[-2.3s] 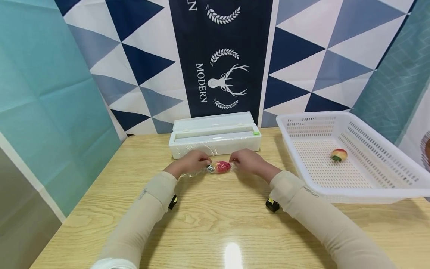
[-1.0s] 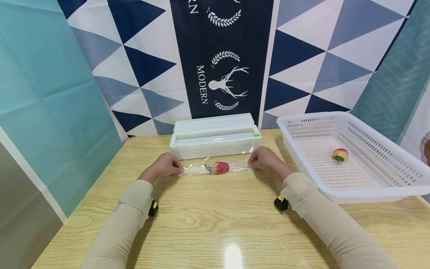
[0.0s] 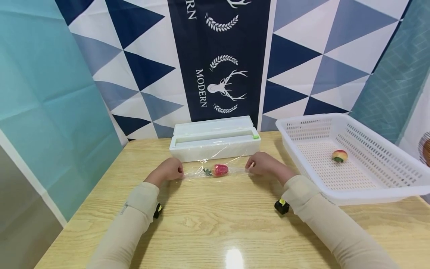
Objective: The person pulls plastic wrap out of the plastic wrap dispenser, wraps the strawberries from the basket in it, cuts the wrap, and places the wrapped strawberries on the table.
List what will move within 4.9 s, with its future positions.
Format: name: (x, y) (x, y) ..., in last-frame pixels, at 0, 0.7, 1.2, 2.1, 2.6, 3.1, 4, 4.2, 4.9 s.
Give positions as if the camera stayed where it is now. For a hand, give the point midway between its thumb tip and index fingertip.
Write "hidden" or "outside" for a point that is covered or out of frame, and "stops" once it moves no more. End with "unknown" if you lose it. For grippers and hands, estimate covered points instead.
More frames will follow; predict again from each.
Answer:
sheet of clear plastic wrap: (216, 170) (232, 162) stops
left hand: (189, 177) (212, 150) (246, 134) (261, 140) (258, 139) (255, 139) (250, 140) (249, 141) (246, 141)
right hand: (256, 169) (265, 138) (258, 139) stops

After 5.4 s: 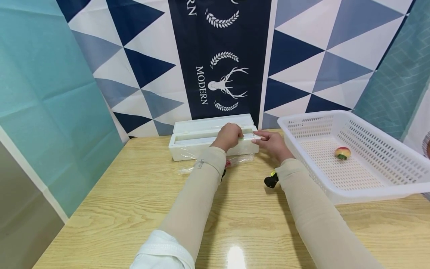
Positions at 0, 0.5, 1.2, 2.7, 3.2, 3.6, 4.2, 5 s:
left hand: (246, 139) (245, 138) (244, 138) (238, 139) (235, 139) (234, 139) (232, 139) (230, 139)

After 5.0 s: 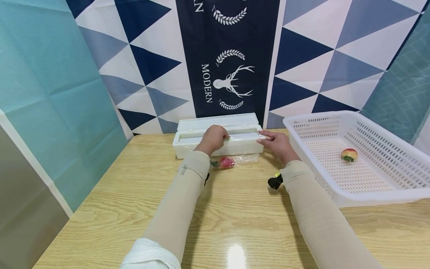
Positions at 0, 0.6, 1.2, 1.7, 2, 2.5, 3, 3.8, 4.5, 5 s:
left hand: (234, 138) (232, 137) (230, 138) (229, 138) (228, 138) (227, 138) (226, 138) (224, 138) stops

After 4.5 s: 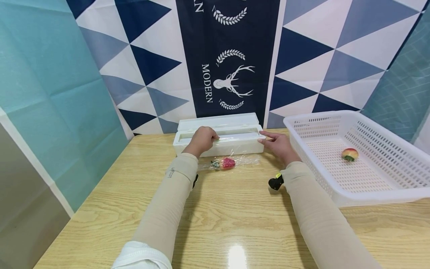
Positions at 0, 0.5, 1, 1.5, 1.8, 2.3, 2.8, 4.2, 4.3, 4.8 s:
left hand: (223, 138) (222, 138) (219, 139) (215, 138) (214, 139) (212, 139) (208, 139) (202, 140) stops

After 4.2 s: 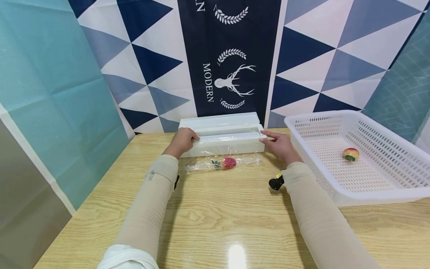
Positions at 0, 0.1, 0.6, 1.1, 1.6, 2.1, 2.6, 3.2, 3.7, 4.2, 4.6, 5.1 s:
sheet of clear plastic wrap: (224, 161) (224, 161) (224, 161) (224, 161) (224, 161) (224, 161) (224, 161) (224, 161) (224, 161) (223, 155) (228, 153) (231, 158)
left hand: (202, 139) (202, 139) (200, 138) (199, 138) (197, 139) (183, 139) stops
right hand: (268, 135) (268, 135) (268, 134) (268, 134) (268, 134) (268, 134) (267, 134) (269, 131) (271, 130) (254, 132) (243, 159) (244, 164)

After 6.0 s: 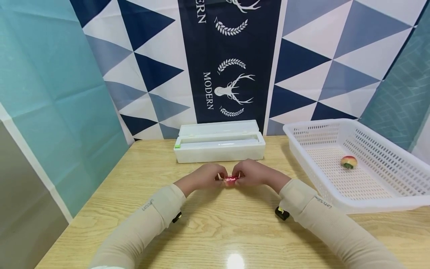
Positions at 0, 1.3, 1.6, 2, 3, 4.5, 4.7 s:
red strawberry: (230, 181) (231, 174) (230, 172) (230, 172) (233, 172) (237, 158) (239, 157)
sheet of clear plastic wrap: (230, 180) (231, 173) (230, 172) (230, 171) (238, 173) (239, 158) (241, 158)
left hand: (232, 181) (232, 176) (232, 174) (233, 172) (239, 174) (246, 161) (249, 160)
right hand: (242, 181) (241, 174) (241, 174) (243, 172) (253, 165) (256, 158) (256, 157)

